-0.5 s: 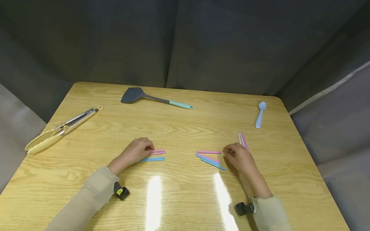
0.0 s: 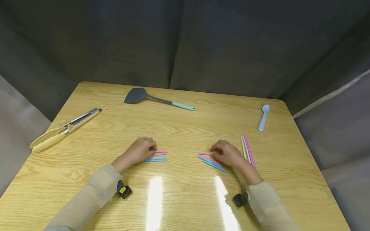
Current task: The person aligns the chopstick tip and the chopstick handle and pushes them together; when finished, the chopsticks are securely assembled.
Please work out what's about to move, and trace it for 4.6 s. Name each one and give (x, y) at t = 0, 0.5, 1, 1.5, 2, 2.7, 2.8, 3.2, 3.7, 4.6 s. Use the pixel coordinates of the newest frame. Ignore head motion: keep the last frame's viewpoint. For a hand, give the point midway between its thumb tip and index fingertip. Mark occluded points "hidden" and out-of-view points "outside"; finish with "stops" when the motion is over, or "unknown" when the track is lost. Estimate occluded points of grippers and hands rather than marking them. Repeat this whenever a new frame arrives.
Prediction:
pink chopstick tip: (157, 152) (157, 152) (159, 137) (164, 126) (173, 126) (176, 127) (176, 127) (178, 128) (180, 129) (183, 128)
pink chopstick handle: (209, 153) (210, 153) (216, 143) (215, 133) (210, 129) (207, 130) (207, 130) (207, 130) (208, 131) (208, 135)
left hand: (163, 151) (163, 150) (164, 137) (170, 126) (178, 126) (181, 126) (181, 126) (183, 128) (186, 130) (188, 124)
right hand: (216, 152) (216, 152) (221, 144) (220, 134) (213, 130) (209, 130) (209, 130) (207, 131) (210, 132) (214, 136)

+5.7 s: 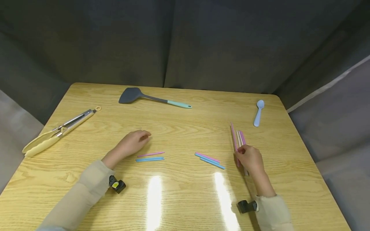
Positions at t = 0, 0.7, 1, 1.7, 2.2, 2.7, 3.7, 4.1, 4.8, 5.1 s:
pink chopstick handle: (236, 151) (240, 152) (240, 154) (242, 159) (242, 159) (242, 159) hidden hidden hidden hidden
pink chopstick tip: (151, 155) (151, 155) (151, 155) (152, 154) (152, 154) (153, 147) (165, 125) (172, 127) (173, 130) (174, 130)
pink chopstick handle: (208, 158) (208, 158) (208, 158) (204, 156) (205, 155) (208, 149) (206, 130) (204, 130) stops
left hand: (157, 136) (156, 137) (157, 142) (157, 155) (158, 154) (158, 147) (168, 125) (177, 127) (180, 129) (180, 130)
right hand: (241, 152) (246, 154) (245, 153) (212, 156) (212, 155) (213, 150) (211, 130) (209, 130) (207, 131) (207, 133)

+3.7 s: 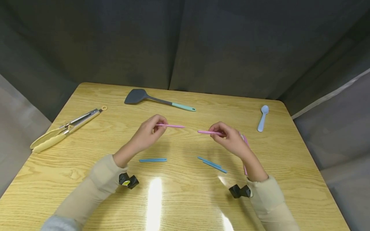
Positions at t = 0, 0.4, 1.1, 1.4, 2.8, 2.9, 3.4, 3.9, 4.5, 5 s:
pink chopstick tip: (171, 126) (178, 128) (179, 130) (180, 131) (187, 129) (187, 130) (207, 121) (232, 133) (239, 142) (239, 141)
pink chopstick handle: (211, 132) (209, 131) (208, 133) (208, 134) (211, 135) (211, 137) (221, 141) (236, 154) (240, 157) (239, 155)
left hand: (173, 126) (182, 128) (184, 130) (185, 131) (193, 130) (192, 130) (177, 120) (170, 125) (167, 133) (166, 137)
right hand: (215, 133) (213, 132) (211, 133) (211, 135) (217, 137) (217, 138) (228, 144) (241, 155) (245, 156) (247, 155)

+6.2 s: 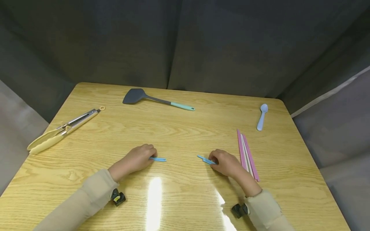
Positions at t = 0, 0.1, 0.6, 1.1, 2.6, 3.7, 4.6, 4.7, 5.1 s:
blue chopstick tip: (154, 158) (154, 159) (155, 157) (159, 141) (174, 131) (177, 133) (177, 135) (177, 135) (189, 124)
blue chopstick handle: (209, 160) (209, 161) (211, 160) (210, 143) (203, 132) (204, 135) (203, 139) (202, 139) (208, 138)
left hand: (162, 159) (161, 159) (162, 157) (168, 142) (180, 131) (183, 133) (182, 135) (183, 135) (177, 126)
right hand: (214, 162) (215, 163) (216, 161) (216, 144) (206, 132) (206, 136) (205, 140) (205, 141) (216, 142)

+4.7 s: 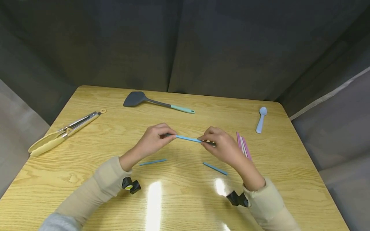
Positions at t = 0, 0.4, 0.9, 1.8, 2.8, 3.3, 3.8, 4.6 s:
blue chopstick tip: (177, 137) (188, 126) (230, 130) (237, 139) stops
blue chopstick handle: (202, 141) (208, 140) (233, 154) (238, 154) (240, 157) (240, 159) (240, 159) hidden
blue chopstick tip: (153, 162) (153, 162) (153, 162) (153, 162) (156, 162) (156, 161) (156, 161) (160, 142)
blue chopstick handle: (215, 169) (215, 169) (215, 169) (215, 169) (215, 169) (212, 167) (214, 167) (213, 148)
left hand: (183, 137) (177, 128) (170, 136) (166, 144) (161, 160) (161, 161) (161, 159) (165, 142)
right hand: (205, 142) (216, 143) (236, 152) (244, 155) (245, 153) (219, 165) (220, 167) (218, 149)

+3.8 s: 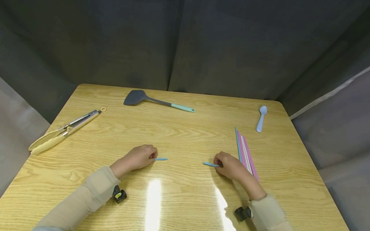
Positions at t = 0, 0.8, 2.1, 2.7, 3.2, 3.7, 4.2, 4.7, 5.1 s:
blue chopstick tip: (157, 159) (160, 141) (176, 135) (177, 136) (179, 136) (179, 136) (179, 134) (180, 136) (189, 131)
blue chopstick handle: (214, 166) (213, 146) (205, 137) (204, 138) (206, 139) (206, 139) (207, 139) (206, 145) (210, 146)
left hand: (161, 158) (165, 141) (180, 135) (181, 136) (184, 137) (185, 137) (183, 135) (183, 135) (174, 125)
right hand: (220, 166) (218, 147) (208, 137) (207, 138) (208, 139) (208, 140) (211, 140) (211, 146) (219, 151)

